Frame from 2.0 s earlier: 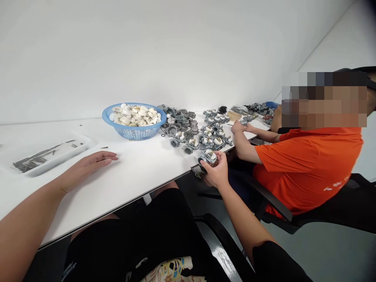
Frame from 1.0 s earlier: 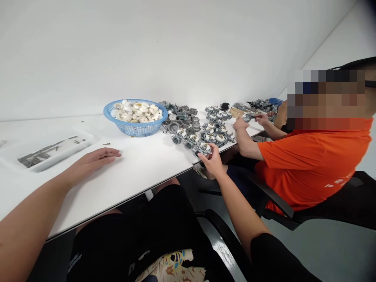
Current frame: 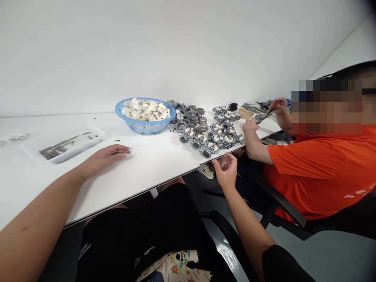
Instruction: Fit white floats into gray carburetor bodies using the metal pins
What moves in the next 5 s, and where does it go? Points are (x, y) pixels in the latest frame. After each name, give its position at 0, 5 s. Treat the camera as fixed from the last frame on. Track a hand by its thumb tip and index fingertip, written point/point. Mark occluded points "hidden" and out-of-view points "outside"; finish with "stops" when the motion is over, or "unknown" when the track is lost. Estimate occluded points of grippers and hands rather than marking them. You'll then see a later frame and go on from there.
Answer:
left hand: (128, 153)/(130, 151) (20, 175)/outside

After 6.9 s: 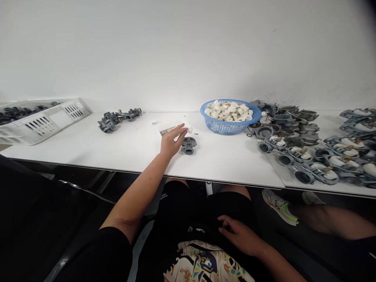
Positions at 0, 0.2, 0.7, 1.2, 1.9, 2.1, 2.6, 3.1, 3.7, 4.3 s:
white plastic float: (187, 131) (187, 133) (188, 140) stops
left hand: (185, 133)/(188, 130) (187, 136)/(189, 133) (187, 141)/(191, 137) (190, 147)/(188, 135) (190, 145)/(190, 135) (189, 145)/(189, 136) (189, 145)/(191, 137) (193, 144)/(191, 138) (194, 145)/(189, 133) (192, 145)/(188, 130)

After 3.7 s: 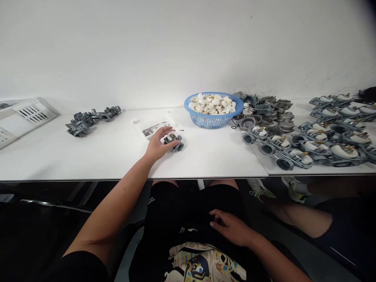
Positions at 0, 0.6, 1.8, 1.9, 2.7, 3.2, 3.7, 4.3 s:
white plastic float: (171, 137) (171, 138) (173, 136) (173, 136) (173, 137) (171, 134) (154, 132) (143, 144)
left hand: (179, 142)/(172, 129) (176, 142)/(172, 126) (175, 142)/(174, 132) (175, 142)/(174, 132) (176, 144)/(174, 134) (174, 141)/(173, 130) (154, 142)/(159, 127) (128, 153)/(150, 138)
right hand: (211, 223)/(209, 216) (211, 222)/(208, 215) (200, 205)/(196, 199) (195, 177)/(197, 166) (171, 153)/(177, 140) (171, 153)/(176, 139) (173, 150)/(177, 139) (175, 150)/(176, 138)

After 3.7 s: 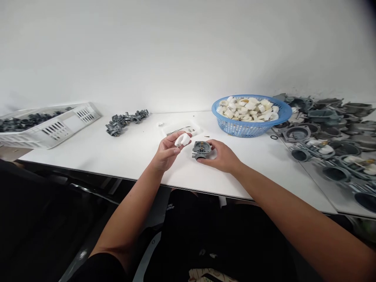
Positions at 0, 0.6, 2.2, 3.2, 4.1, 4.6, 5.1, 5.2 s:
white plastic float: (183, 140) (173, 154) (156, 131) (157, 125) stops
white plastic float: hidden hidden hidden hidden hidden (222, 105) (203, 131) (202, 132)
left hand: (182, 150)/(187, 134) (157, 162)/(178, 146) (159, 133)/(157, 129) (152, 121)/(147, 118) (139, 128)/(122, 124) (157, 121)/(147, 111) (201, 138)/(203, 125) (202, 137)/(206, 127)
right hand: (198, 160)/(203, 147) (200, 159)/(202, 145) (199, 161)/(203, 144) (201, 164)/(206, 139) unknown

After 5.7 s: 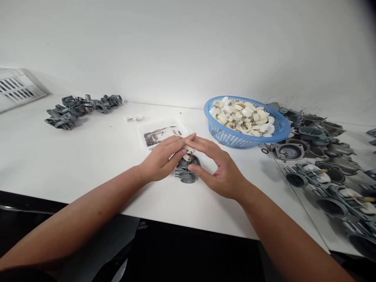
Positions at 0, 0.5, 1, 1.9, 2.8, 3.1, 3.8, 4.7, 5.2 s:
white plastic float: (189, 153) (187, 153) (188, 155) (189, 158) (186, 161) (186, 159) (185, 162) (185, 161) (186, 157)
left hand: (183, 151)/(197, 134) (186, 148)/(195, 144) (193, 174)/(198, 145) (188, 172)/(198, 153) (182, 172)/(194, 155) (181, 166)/(194, 152) (184, 173)/(196, 155) (183, 173)/(188, 153) (175, 163)/(178, 130)
right hand: (191, 165)/(185, 143) (189, 161)/(184, 159) (196, 156)/(194, 151) (188, 178)/(195, 152) (189, 181)/(184, 151) (189, 179)/(184, 153) (188, 177)/(188, 145) (184, 174)/(184, 150) (184, 168)/(185, 154)

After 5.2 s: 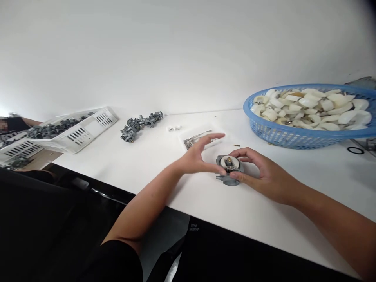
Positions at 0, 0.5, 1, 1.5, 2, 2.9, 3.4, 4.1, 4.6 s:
gray carburetor body: (129, 136) (129, 136) (127, 135) (136, 138) (139, 139) stops
small metal pin: hidden hidden hidden hidden hidden hidden (265, 149) (253, 150) (249, 149)
left hand: (220, 168)/(219, 136) (135, 136)/(117, 135) (131, 142)/(122, 136) (141, 138)/(130, 139) (193, 139)/(189, 137) (197, 144)/(194, 145) (268, 148)/(261, 153) (255, 150)/(248, 151) (235, 173)/(244, 145)
right hand: (230, 173)/(229, 160) (231, 175)/(234, 143) (234, 176)/(237, 140) (245, 164)/(239, 137) (252, 158)/(243, 138) (253, 160)/(241, 145) (257, 157)/(248, 157) (258, 153)/(256, 161) (259, 152)/(254, 157)

